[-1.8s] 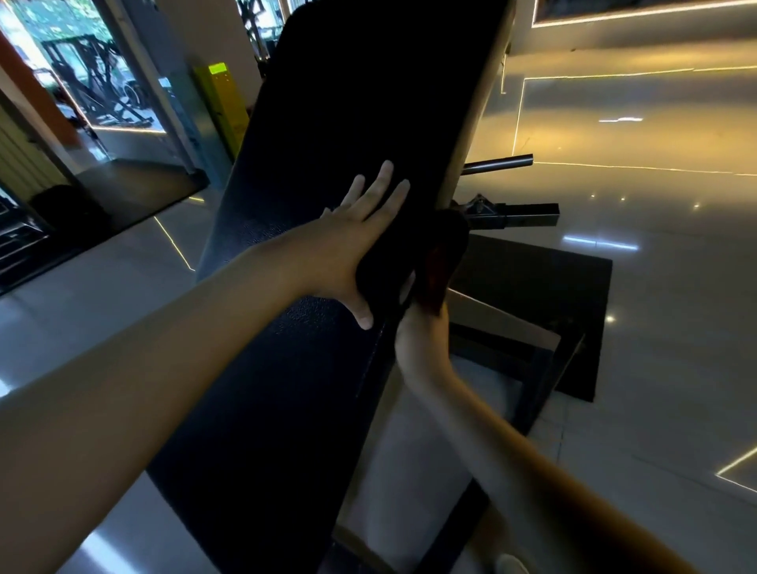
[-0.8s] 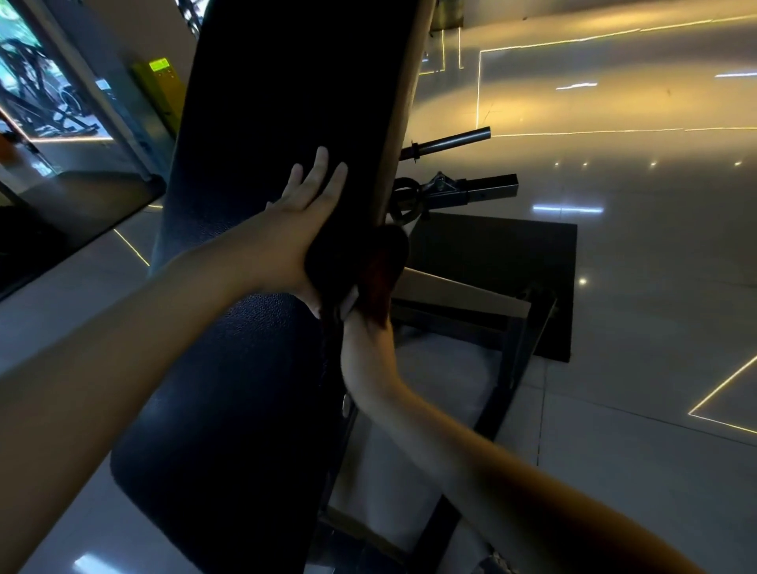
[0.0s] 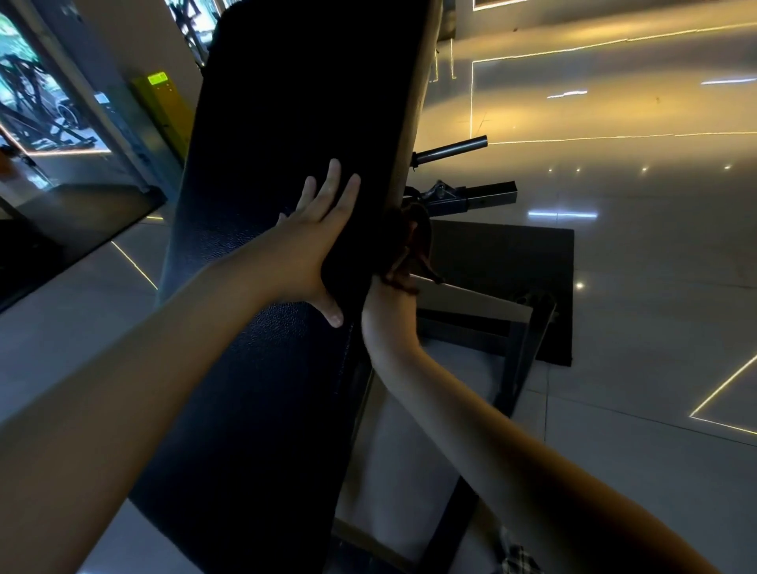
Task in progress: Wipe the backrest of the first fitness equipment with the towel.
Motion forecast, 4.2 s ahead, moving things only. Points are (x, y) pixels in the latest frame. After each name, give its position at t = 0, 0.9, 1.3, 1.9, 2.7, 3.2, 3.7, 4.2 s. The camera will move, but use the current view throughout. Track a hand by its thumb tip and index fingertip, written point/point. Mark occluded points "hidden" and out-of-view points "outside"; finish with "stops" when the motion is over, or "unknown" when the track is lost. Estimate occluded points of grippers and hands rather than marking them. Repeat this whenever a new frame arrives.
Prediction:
dark maroon towel: (405, 246) (391, 175) (371, 204) (366, 234) (420, 94) (361, 301) (358, 312) (363, 282)
left hand: (340, 330)/(357, 175) (340, 333)/(356, 177) (342, 333)/(360, 194) (344, 330)/(357, 178) (340, 343)/(359, 178) (333, 341)/(354, 192) (324, 418)/(341, 253) (345, 422)/(337, 260)
right hand: (364, 268)/(368, 259) (353, 217)/(376, 157) (351, 237)/(362, 177) (353, 265)/(359, 214) (380, 130)/(392, 82) (351, 319)/(362, 282) (344, 326)/(363, 283) (354, 290)/(373, 251)

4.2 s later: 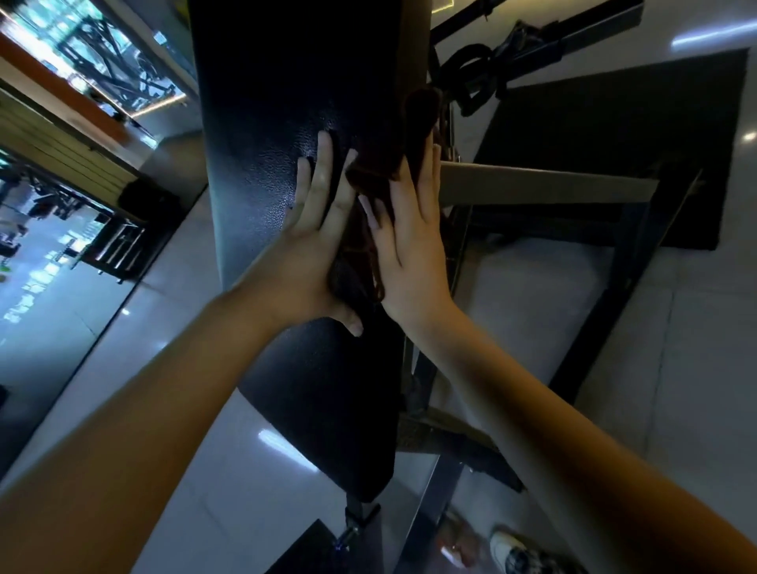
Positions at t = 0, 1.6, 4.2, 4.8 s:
dark maroon towel: (384, 183) (383, 292) (382, 344) (382, 406)
left hand: (378, 344)/(353, 161) (363, 349)/(347, 200) (351, 457)/(322, 363) (347, 451)/(326, 377)
right hand: (373, 196)/(392, 139) (349, 318)/(378, 258) (365, 356)/(391, 305) (358, 416)/(383, 364)

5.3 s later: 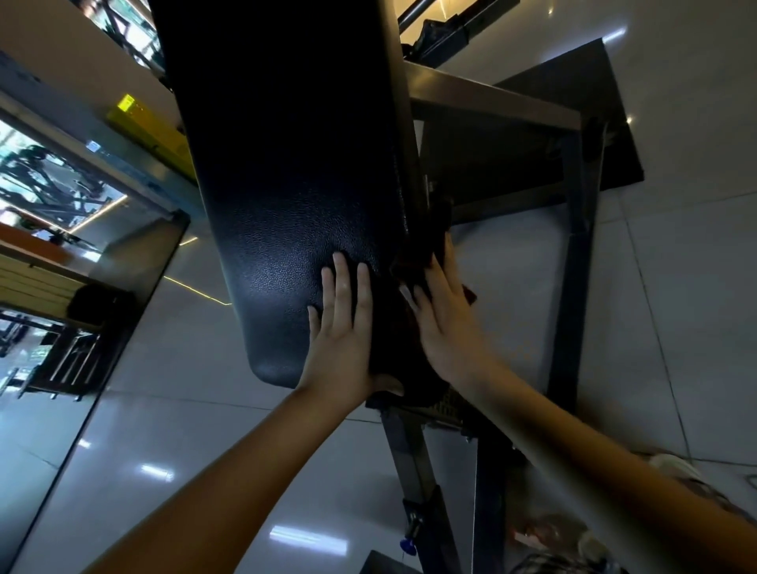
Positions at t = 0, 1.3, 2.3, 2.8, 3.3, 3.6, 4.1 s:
dark maroon towel: (423, 266) outside outside outside outside outside outside
left hand: (418, 384)/(357, 264) outside outside unknown
right hand: (416, 280)/(422, 230) outside outside unknown

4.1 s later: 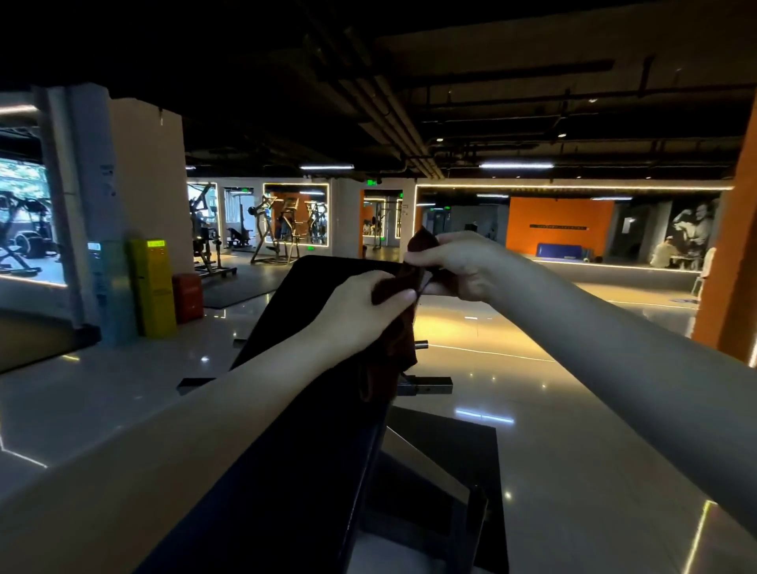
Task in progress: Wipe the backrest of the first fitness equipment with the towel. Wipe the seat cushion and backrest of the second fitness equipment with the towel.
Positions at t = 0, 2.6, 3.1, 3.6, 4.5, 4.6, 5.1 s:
dark maroon towel: (396, 317) outside outside outside hidden hidden hidden
right hand: (401, 262)/(409, 256) outside outside outside unknown

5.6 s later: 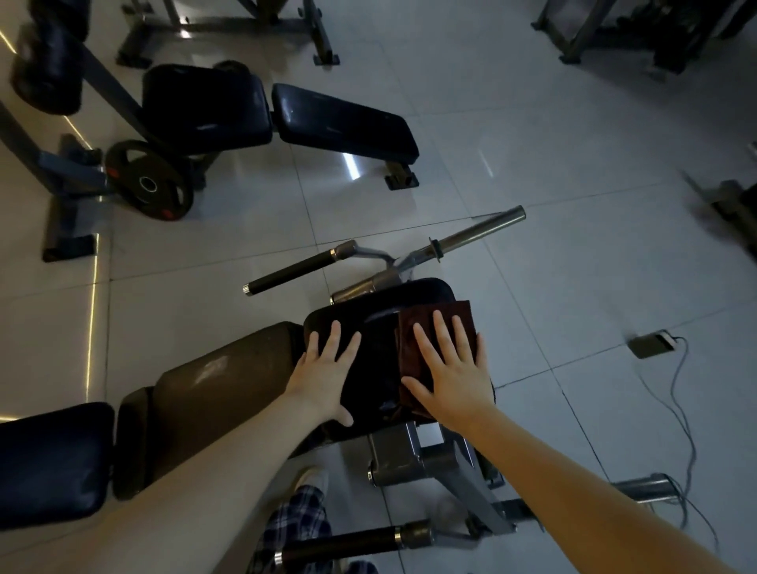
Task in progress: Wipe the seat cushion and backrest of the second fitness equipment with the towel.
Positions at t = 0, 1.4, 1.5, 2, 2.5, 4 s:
dark maroon towel: (435, 353) (427, 333) (420, 316) (424, 325) (431, 353) (401, 312)
right hand: (404, 374)/(419, 321) (417, 363)/(412, 328) (405, 336)/(402, 305) (412, 352)/(405, 320) (410, 380)/(406, 342) (371, 320)/(368, 285)

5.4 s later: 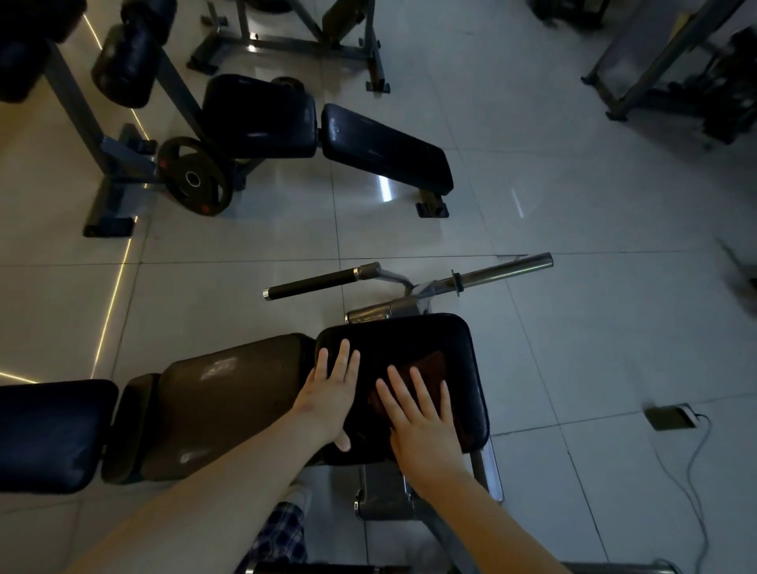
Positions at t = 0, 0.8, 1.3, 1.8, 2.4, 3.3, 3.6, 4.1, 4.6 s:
dark maroon towel: (410, 396) (389, 366) (400, 421) (451, 356) (639, 90) hidden hidden hidden hidden
left hand: (343, 443)/(352, 347) (346, 440)/(341, 345) (378, 411)/(392, 386) (439, 326)/(443, 317) outside unknown
right hand: (391, 430)/(384, 381) (365, 372)/(361, 333) (406, 410)/(392, 370) (464, 315)/(445, 304) outside unknown

